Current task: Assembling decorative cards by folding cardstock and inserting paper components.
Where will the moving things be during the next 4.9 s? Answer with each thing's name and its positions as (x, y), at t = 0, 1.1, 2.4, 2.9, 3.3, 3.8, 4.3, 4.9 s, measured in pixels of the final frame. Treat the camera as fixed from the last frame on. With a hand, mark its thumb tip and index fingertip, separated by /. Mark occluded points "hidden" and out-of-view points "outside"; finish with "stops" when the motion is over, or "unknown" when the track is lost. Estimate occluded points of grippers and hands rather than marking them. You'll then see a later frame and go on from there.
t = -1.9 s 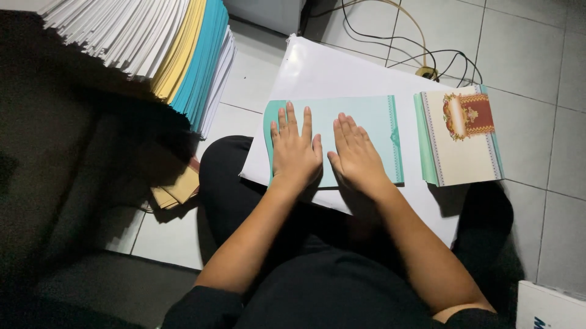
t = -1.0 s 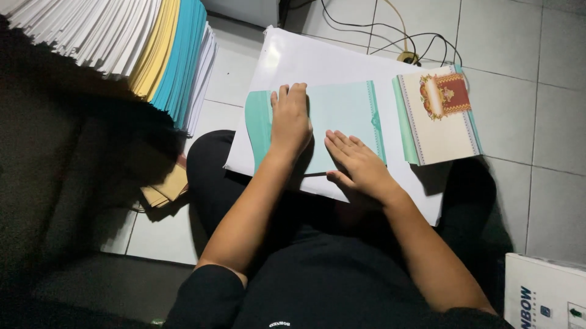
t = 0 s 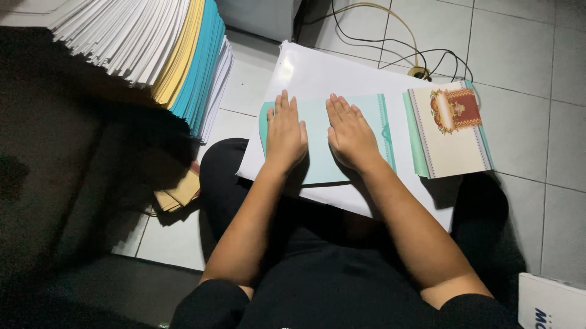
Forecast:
folded teal and cream decorative card: (451, 130) (454, 125) (350, 144) (351, 146) (342, 138) (338, 139) stops
left hand: (301, 124)/(297, 103) (299, 138)/(292, 125) (326, 155)/(337, 156) (325, 157)/(331, 152) (299, 142)/(294, 147) (292, 147)/(288, 150) stops
right hand: (330, 129)/(327, 104) (410, 138)/(433, 136) (370, 146)/(387, 135) (340, 173)/(358, 152) (382, 148)/(390, 155) (383, 149)/(391, 158) (379, 157)/(409, 130) (327, 153)/(333, 125)

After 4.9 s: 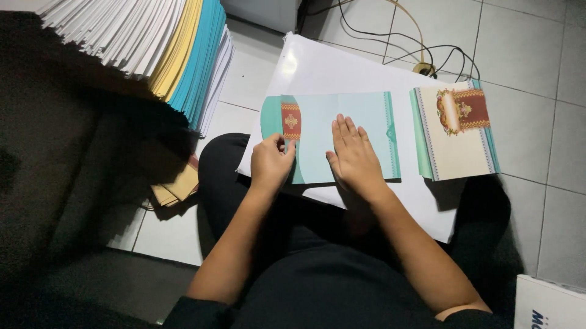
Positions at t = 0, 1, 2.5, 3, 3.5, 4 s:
left hand: (293, 143)/(288, 146) (283, 134)/(283, 129) (308, 118)/(298, 96) (307, 116)/(296, 95) (308, 118)/(295, 95) (312, 132)/(295, 107)
right hand: (326, 152)/(334, 123) (313, 172)/(334, 124) (321, 126)/(335, 98) (326, 132)/(330, 105) (324, 130)/(330, 103) (324, 126)/(330, 99)

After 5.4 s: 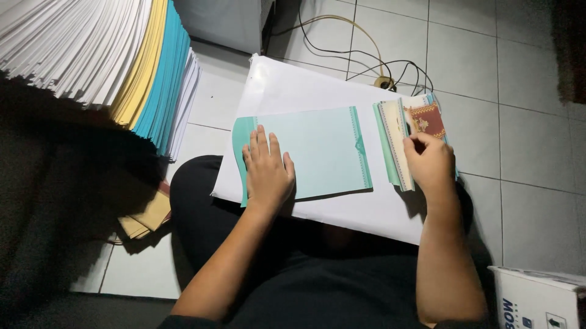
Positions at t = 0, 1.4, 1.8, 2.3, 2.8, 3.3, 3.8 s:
folded teal and cream decorative card: (408, 142) (312, 149) (311, 156) (313, 155) (309, 156) (305, 156) (302, 160)
left hand: (286, 156)/(273, 137) (271, 161)/(276, 164) (266, 165)/(260, 172) (268, 165)/(262, 172) (268, 165)/(260, 167) (266, 172)/(250, 160) (246, 170)/(240, 135)
right hand: (408, 141)/(411, 142) (350, 168)/(350, 167) (362, 172)/(362, 174) (359, 168)/(376, 149) (298, 160)/(304, 131) (298, 159)/(304, 130) (297, 183)/(302, 145)

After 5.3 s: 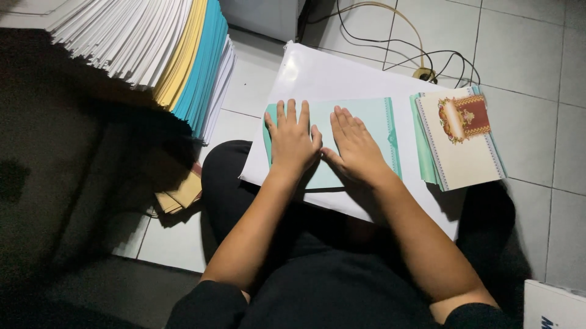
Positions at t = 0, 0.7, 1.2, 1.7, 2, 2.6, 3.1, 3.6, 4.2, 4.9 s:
left hand: (313, 130)/(306, 104) (320, 127)/(303, 104) (322, 125)/(304, 104) (321, 144)/(305, 118) (315, 147)/(296, 123) (312, 136)/(291, 112) (312, 136)/(288, 113) (316, 134)/(292, 113) (306, 138)/(309, 132) (310, 141)/(311, 136)
right hand: (321, 152)/(332, 117) (330, 135)/(337, 109) (342, 138)/(358, 114) (327, 133)/(331, 106) (327, 133)/(331, 107) (330, 162)/(335, 133) (336, 132)/(361, 106) (345, 140)/(376, 116) (420, 142)/(444, 137) (460, 139)/(462, 145)

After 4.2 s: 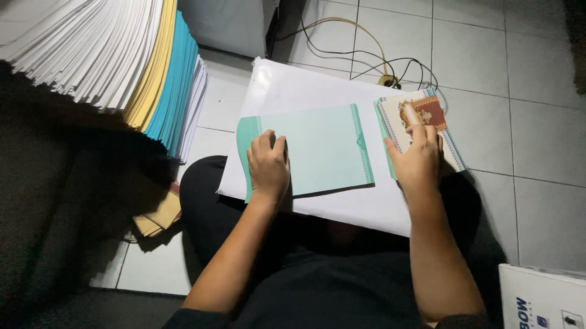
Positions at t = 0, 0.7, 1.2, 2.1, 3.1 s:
folded teal and cream decorative card: (422, 133) (413, 137) (319, 164) (314, 151) (314, 151)
left hand: (281, 148)/(282, 141) (283, 150)/(284, 145) (299, 159)/(305, 165) (270, 153)/(267, 161) (268, 151)/(266, 156)
right hand: (386, 143)/(406, 136) (417, 136)/(420, 141) (336, 152)/(351, 142) (357, 150)/(366, 156) (300, 159)/(307, 130)

